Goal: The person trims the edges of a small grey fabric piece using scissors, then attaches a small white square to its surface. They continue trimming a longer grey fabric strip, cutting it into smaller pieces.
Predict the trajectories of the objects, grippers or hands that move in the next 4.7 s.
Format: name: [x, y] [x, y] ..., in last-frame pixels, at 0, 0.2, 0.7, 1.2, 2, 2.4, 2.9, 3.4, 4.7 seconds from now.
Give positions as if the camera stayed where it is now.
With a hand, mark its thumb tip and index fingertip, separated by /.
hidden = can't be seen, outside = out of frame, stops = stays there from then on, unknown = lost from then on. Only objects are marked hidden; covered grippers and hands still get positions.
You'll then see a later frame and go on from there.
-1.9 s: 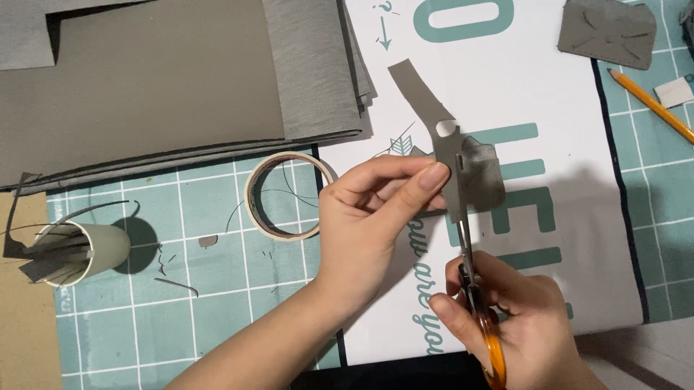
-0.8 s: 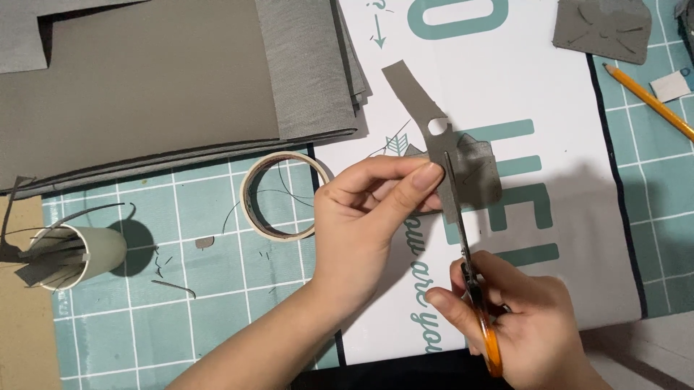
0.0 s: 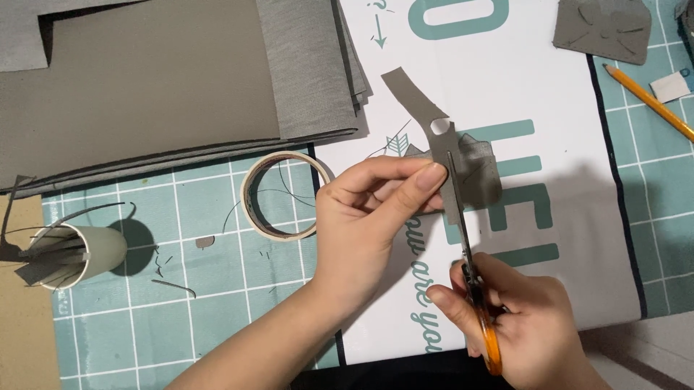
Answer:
orange-handled scissors: [472, 273] [473, 273] [501, 281] [512, 274] [517, 273] [516, 274] [553, 278] [624, 209] [596, 217]
long grey fabric strip: [440, 139] [443, 139] [424, 118] [490, 179] [516, 197] [519, 197] [490, 172] [526, 193] [487, 206]
left hand: [431, 180]/[430, 172] [439, 184]/[437, 168] [420, 167]/[420, 155] [462, 198]/[454, 180] [485, 221]/[471, 210] [484, 221]/[470, 209] [463, 197]/[448, 175] [486, 214]/[488, 204] [490, 222]/[479, 230]
right hand: [435, 295]/[459, 299] [437, 293]/[461, 300] [471, 322]/[478, 316] [481, 310]/[491, 308] [483, 301]/[490, 312] [483, 301]/[494, 314] [499, 301]/[503, 288] [498, 228]/[553, 219] [480, 244]/[532, 232]

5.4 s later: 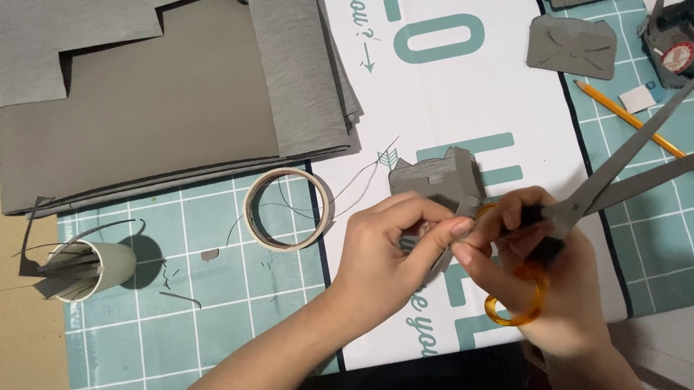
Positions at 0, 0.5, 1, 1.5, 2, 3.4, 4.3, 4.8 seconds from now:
orange-handled scissors: [565, 214] [581, 240] [467, 306] [471, 298] [473, 294] [462, 219] [593, 204] [601, 219]
long grey fabric strip: [466, 204] [446, 182] [404, 146] [435, 180] [446, 193] [361, 136] [465, 202] [448, 188]
left hand: [464, 223]/[460, 238] [445, 206]/[450, 209] [414, 186]/[407, 187] [442, 215]/[433, 222] [455, 233]/[440, 223] [372, 160]/[310, 118] [476, 235]/[477, 237] [457, 222]/[461, 222]
right hand: [462, 254]/[507, 233] [475, 290]/[501, 235] [442, 370]/[450, 343] [438, 352]/[442, 330] [442, 340]/[444, 322] [423, 247]/[449, 226] [487, 227]/[530, 215] [495, 236]/[539, 228]

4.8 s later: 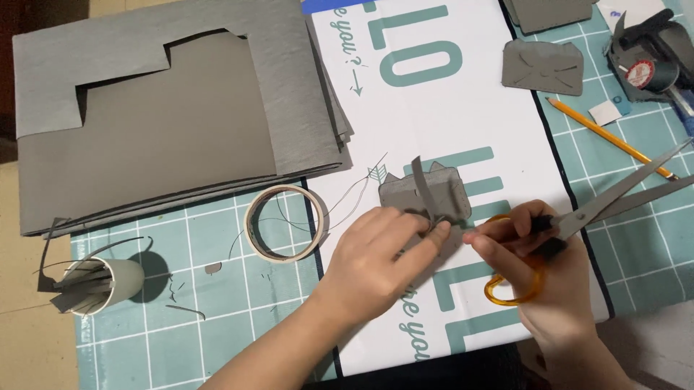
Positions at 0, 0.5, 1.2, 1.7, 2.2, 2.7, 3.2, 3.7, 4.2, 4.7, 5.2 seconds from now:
orange-handled scissors: [568, 224] [546, 192] [487, 180] [483, 185] [498, 192] [492, 183] [491, 183] [484, 184] [501, 186] [564, 182] [508, 235]
long grey fabric strip: [427, 200] [422, 184] [412, 185] [406, 185] [404, 185] [403, 185] [402, 182] [396, 182] [396, 183] [368, 176] [426, 196]
left hand: [437, 230]/[439, 230] [404, 210]/[423, 204] [391, 225]/[426, 208] [391, 227]/[431, 207] [395, 224]/[433, 205] [393, 225]/[432, 204] [396, 222]/[436, 197] [391, 228]/[433, 198] [398, 225]/[437, 198] [387, 185]/[368, 159] [431, 224]/[413, 180]
right hand: [476, 243]/[515, 234] [475, 214]/[514, 208] [455, 210]/[481, 197] [458, 211]/[483, 199] [465, 210]/[489, 201] [460, 211]/[495, 200] [462, 212]/[494, 199] [451, 214]/[493, 196] [461, 209]/[496, 200] [514, 218]/[549, 196] [436, 258]/[468, 247]

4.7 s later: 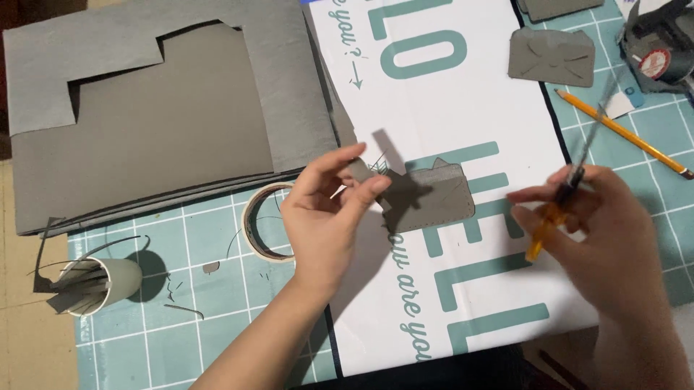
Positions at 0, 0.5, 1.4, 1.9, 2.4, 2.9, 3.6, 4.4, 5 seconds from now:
orange-handled scissors: [573, 179] [513, 235] [537, 241] [470, 309] [471, 308] [467, 303] stops
long grey fabric strip: [367, 173] [427, 195] [431, 196] [416, 183] [422, 188] [422, 188] [423, 189] [418, 188] [399, 182]
left hand: [386, 183]/[366, 156] [433, 224]/[413, 178] [430, 216]/[427, 211] [417, 208]/[413, 204] [421, 214]/[420, 211] [421, 217]/[420, 212] [423, 217]/[421, 211] [413, 209]/[411, 202] [403, 199]/[396, 204]
right hand: [519, 216]/[557, 194] [438, 258]/[471, 247] [459, 278]/[486, 250] [446, 371]/[439, 331] [444, 359]/[445, 328] [439, 354]/[442, 328] [437, 350]/[442, 329] [434, 346]/[441, 321] [440, 346]/[440, 320]

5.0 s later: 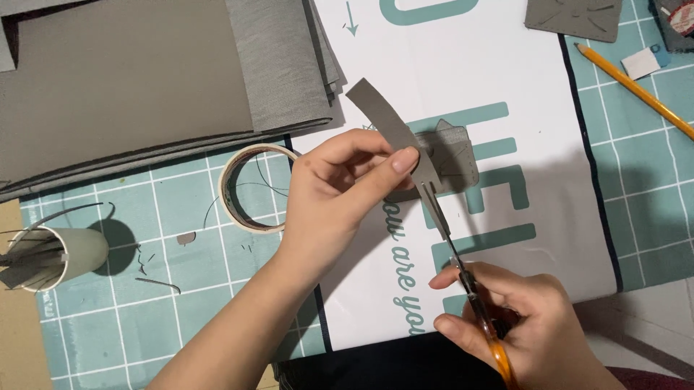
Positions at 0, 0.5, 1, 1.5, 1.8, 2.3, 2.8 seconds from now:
orange-handled scissors: [466, 280] [467, 279] [465, 278] [465, 278] [465, 280] [572, 212] [590, 186]
long grey fabric strip: [403, 141] [401, 140] [399, 140] [399, 139] [392, 134] [403, 145] [431, 158]
left hand: [408, 161]/[398, 168] [405, 161]/[401, 164] [405, 161]/[400, 164] [405, 163]/[398, 164] [390, 150]/[383, 155] [407, 161]/[398, 169] [446, 199]/[435, 184]
right hand: [438, 322]/[439, 295] [441, 317]/[437, 292] [439, 315]/[438, 294] [437, 315]/[439, 299] [440, 327]/[437, 296] [457, 249]/[492, 210] [467, 222]/[504, 202]

